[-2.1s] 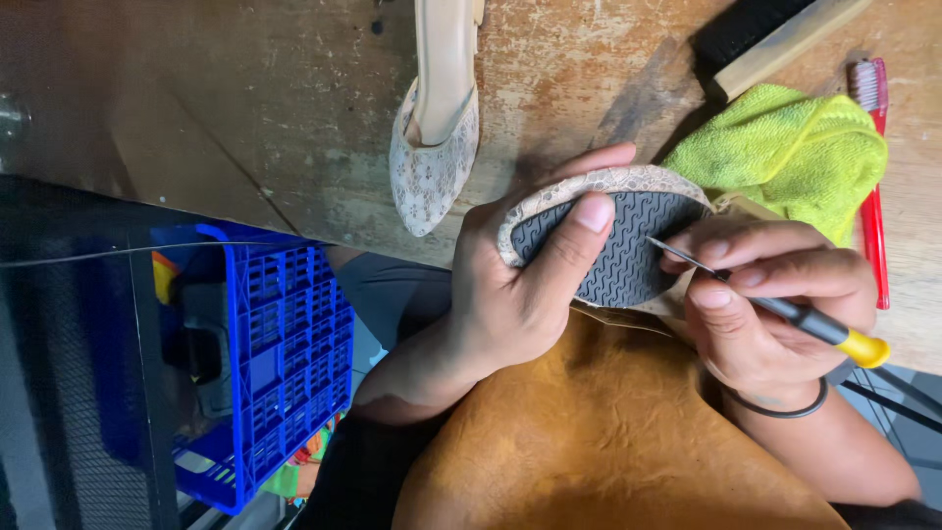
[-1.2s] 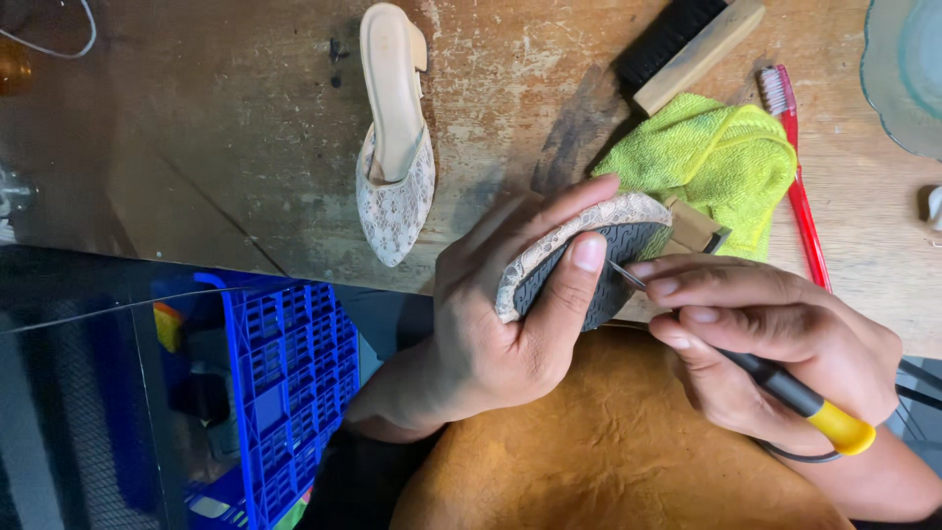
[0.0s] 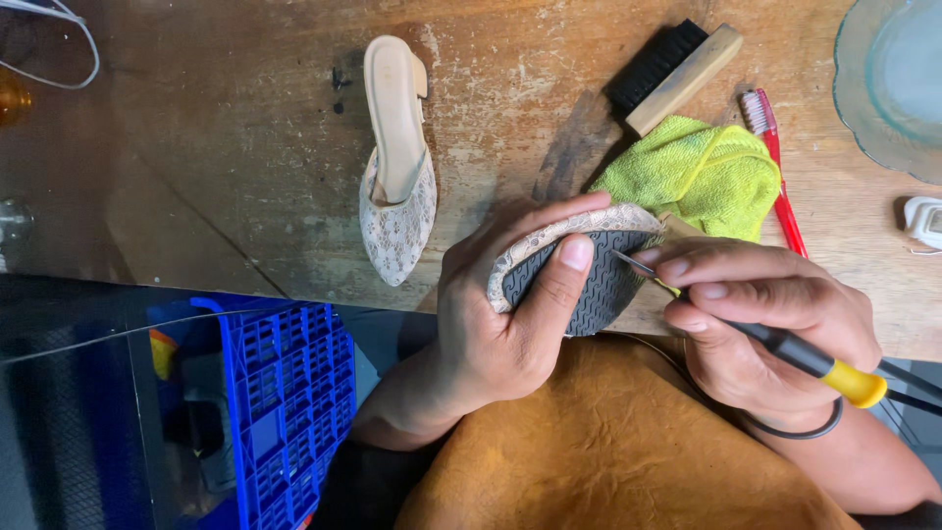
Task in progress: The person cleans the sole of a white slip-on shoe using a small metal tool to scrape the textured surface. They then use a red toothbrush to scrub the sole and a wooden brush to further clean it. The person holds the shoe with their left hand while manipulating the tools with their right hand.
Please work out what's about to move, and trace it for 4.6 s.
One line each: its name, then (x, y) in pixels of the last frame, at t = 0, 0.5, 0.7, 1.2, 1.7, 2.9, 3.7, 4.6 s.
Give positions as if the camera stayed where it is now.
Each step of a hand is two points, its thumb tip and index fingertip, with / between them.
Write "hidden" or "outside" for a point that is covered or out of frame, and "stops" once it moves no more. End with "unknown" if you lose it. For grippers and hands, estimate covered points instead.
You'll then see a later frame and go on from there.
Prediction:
white lace slip-on shoe: (596, 268) (598, 271) (597, 272) (601, 279) (611, 281) (600, 258) (604, 270) (607, 279)
small screwdriver with black and yellow handle: (757, 331) (755, 347) (756, 345) (786, 333) (819, 295) (802, 300) (772, 340) (823, 277)
left hand: (574, 244)/(599, 203) (578, 248)/(597, 204) (574, 251)/(599, 210) (582, 256)/(608, 219) (599, 249)/(632, 227) (586, 226)/(618, 207) (585, 244)/(612, 216) (593, 247)/(627, 230)
right hand: (678, 318)/(706, 292) (692, 317)/(671, 310) (687, 320)/(677, 311) (708, 326)/(690, 323) (741, 307)/(707, 305) (715, 298)/(716, 274) (694, 319)/(691, 308) (757, 299)/(721, 283)

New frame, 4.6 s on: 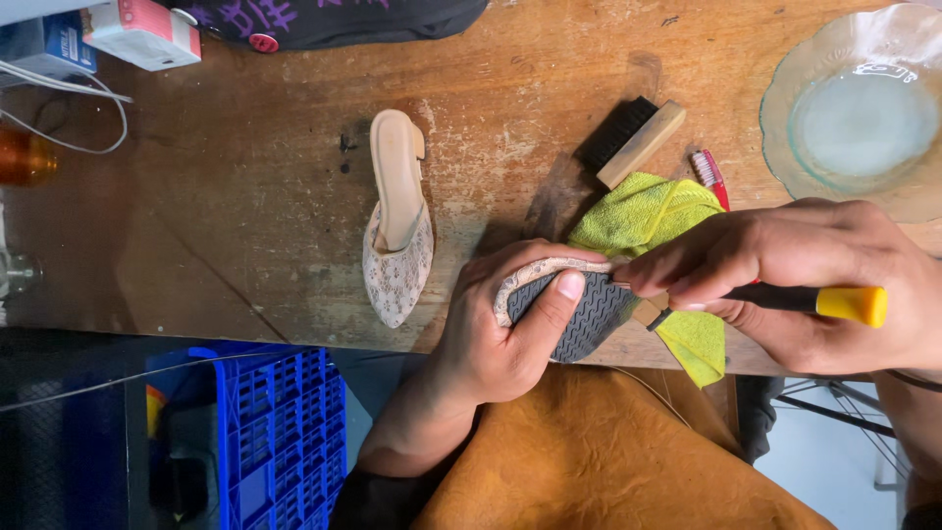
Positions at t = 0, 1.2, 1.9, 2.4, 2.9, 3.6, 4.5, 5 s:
white lace slip-on shoe: (586, 303) (568, 269) (563, 256) (568, 264) (575, 270) (574, 267) (561, 249) (561, 238)
small screwdriver with black and yellow handle: (757, 294) (733, 287) (714, 285) (722, 280) (741, 270) (807, 222) (774, 291) (711, 288)
left hand: (572, 276)/(600, 263) (559, 243)/(583, 225) (550, 229)/(576, 214) (556, 242)/(579, 227) (561, 250)/(585, 230) (559, 244)/(582, 236) (540, 224)/(549, 193) (542, 214)/(550, 191)
right hand: (709, 315)/(679, 303) (673, 287)/(703, 271) (654, 268)/(649, 268) (651, 272)/(660, 258) (672, 269)/(669, 272) (726, 224)/(728, 206) (734, 250)/(721, 320) (653, 280)/(665, 269)

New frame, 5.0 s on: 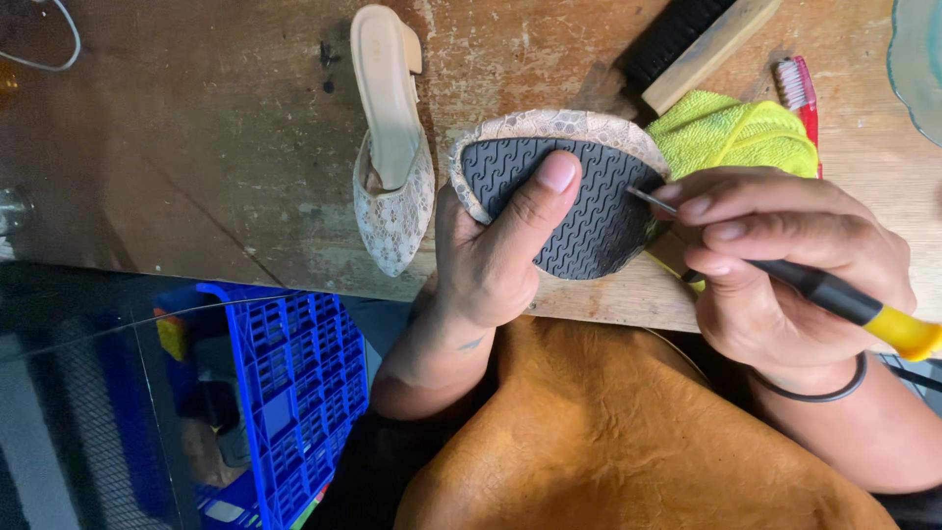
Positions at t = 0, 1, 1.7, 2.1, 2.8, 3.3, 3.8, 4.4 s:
white lace slip-on shoe: (586, 197) (594, 210) (590, 215) (597, 218) (598, 210) (597, 212) stops
small screwdriver with black and yellow handle: (789, 272) (819, 264) (824, 239) (808, 276) (848, 230) (797, 281) (806, 292) (816, 276)
left hand: (562, 165)/(575, 130) (580, 175)/(602, 150) (573, 182)/(610, 152) (580, 180)/(627, 162) (577, 169)/(595, 156) (577, 173)/(591, 204) (583, 177)/(588, 214) (583, 179)/(618, 165)
right hand: (707, 257)/(724, 240) (701, 233)/(732, 234) (731, 230)/(698, 249) (736, 241)/(727, 229) (799, 251)/(831, 219) (728, 284)/(754, 254) (761, 296)/(717, 281) (732, 275)/(709, 249)

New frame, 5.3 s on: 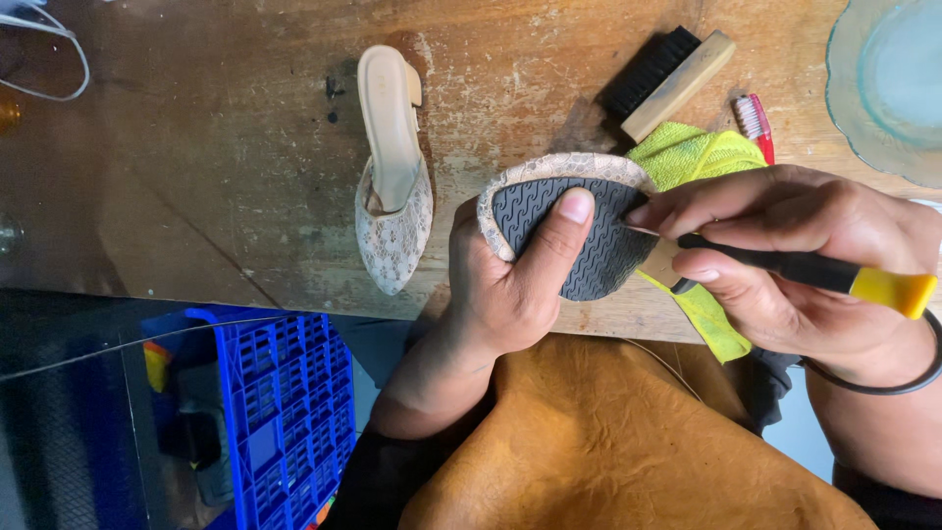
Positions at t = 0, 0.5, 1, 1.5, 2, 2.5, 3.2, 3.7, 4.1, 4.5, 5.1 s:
white lace slip-on shoe: (595, 228) (598, 236) (599, 233) (602, 230) (603, 225) (622, 180) (641, 154) (636, 153) (650, 162) stops
small screwdriver with black and yellow handle: (783, 264) (789, 229) (857, 190) (891, 252) (834, 283) (858, 168) (843, 201) (849, 203) (853, 238) (879, 190) (879, 159)
left hand: (579, 200)/(615, 187) (583, 203)/(614, 191) (580, 202)/(617, 193) (580, 195)/(601, 191) (584, 190)/(601, 212) (608, 132)/(601, 179) (631, 98)/(603, 172) (622, 98)/(584, 180) (640, 108)/(616, 185) (650, 106)/(628, 177) (639, 109)/(639, 165)
right hand: (693, 268)/(670, 253) (718, 232)/(709, 249) (800, 230)/(804, 181) (868, 269)/(816, 252) (769, 307)/(733, 274) (794, 193)/(780, 170) (766, 214)/(753, 201) (778, 213)/(787, 197) (769, 223)/(755, 227) (781, 208)/(791, 180) (786, 178)/(787, 177)

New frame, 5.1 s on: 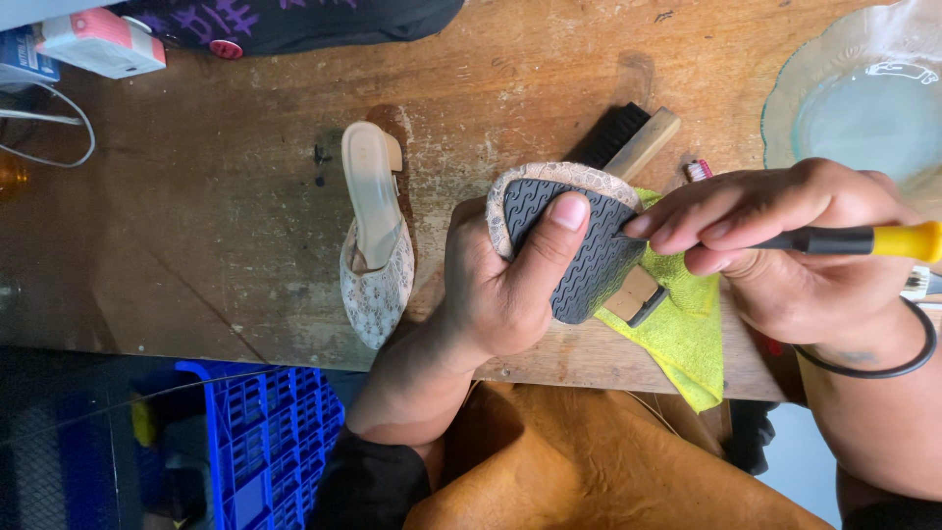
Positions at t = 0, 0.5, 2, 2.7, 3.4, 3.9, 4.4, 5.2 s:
white lace slip-on shoe: (589, 247) (575, 238) (558, 247) (562, 243) (560, 237) (565, 238) (566, 242) (550, 234)
small screwdriver with black and yellow handle: (789, 240) (861, 195) (742, 295) (752, 314) (743, 276) (742, 319) (749, 286) (830, 195)
left hand: (572, 202)/(583, 243) (553, 189)/(537, 248) (546, 209)/(539, 265) (543, 199)/(537, 255) (541, 192)/(526, 252) (546, 192)/(535, 251) (548, 197)/(536, 255) (526, 185)/(513, 238)
right hand: (713, 254)/(716, 252) (880, 221)/(829, 194) (664, 277)/(675, 282) (704, 321)/(673, 305) (692, 280)/(679, 282) (682, 309)/(658, 300) (662, 300)/(674, 271) (859, 205)/(830, 183)

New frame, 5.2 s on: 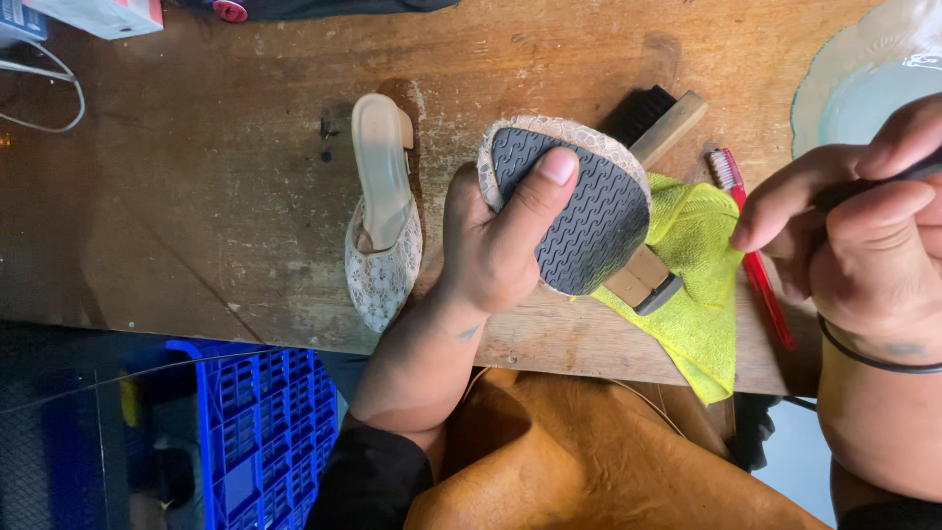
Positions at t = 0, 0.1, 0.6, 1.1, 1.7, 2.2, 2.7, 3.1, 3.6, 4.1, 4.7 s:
small screwdriver with black and yellow handle: (877, 181) (870, 199) (832, 209) (759, 277) (747, 281) (771, 258) (762, 277) (761, 282) (754, 211) (815, 226) (765, 271)
left hand: (563, 158)/(541, 216) (562, 155)/(540, 212) (553, 150)/(533, 210) (551, 158)/(530, 222) (551, 170)/(542, 236) (549, 172)/(540, 239) (551, 169)/(540, 232) (562, 163)/(548, 233) (551, 160)/(543, 232) (539, 155)/(526, 229) (540, 160)/(526, 229)
right hand: (914, 190)/(874, 170) (902, 217)/(869, 193) (838, 233)/(823, 207) (699, 282)/(702, 266) (696, 288)/(691, 286) (727, 275)/(736, 257) (700, 277)/(727, 275) (704, 289)/(699, 282) (708, 235)/(703, 226) (857, 235)/(833, 198) (708, 276)/(720, 263)

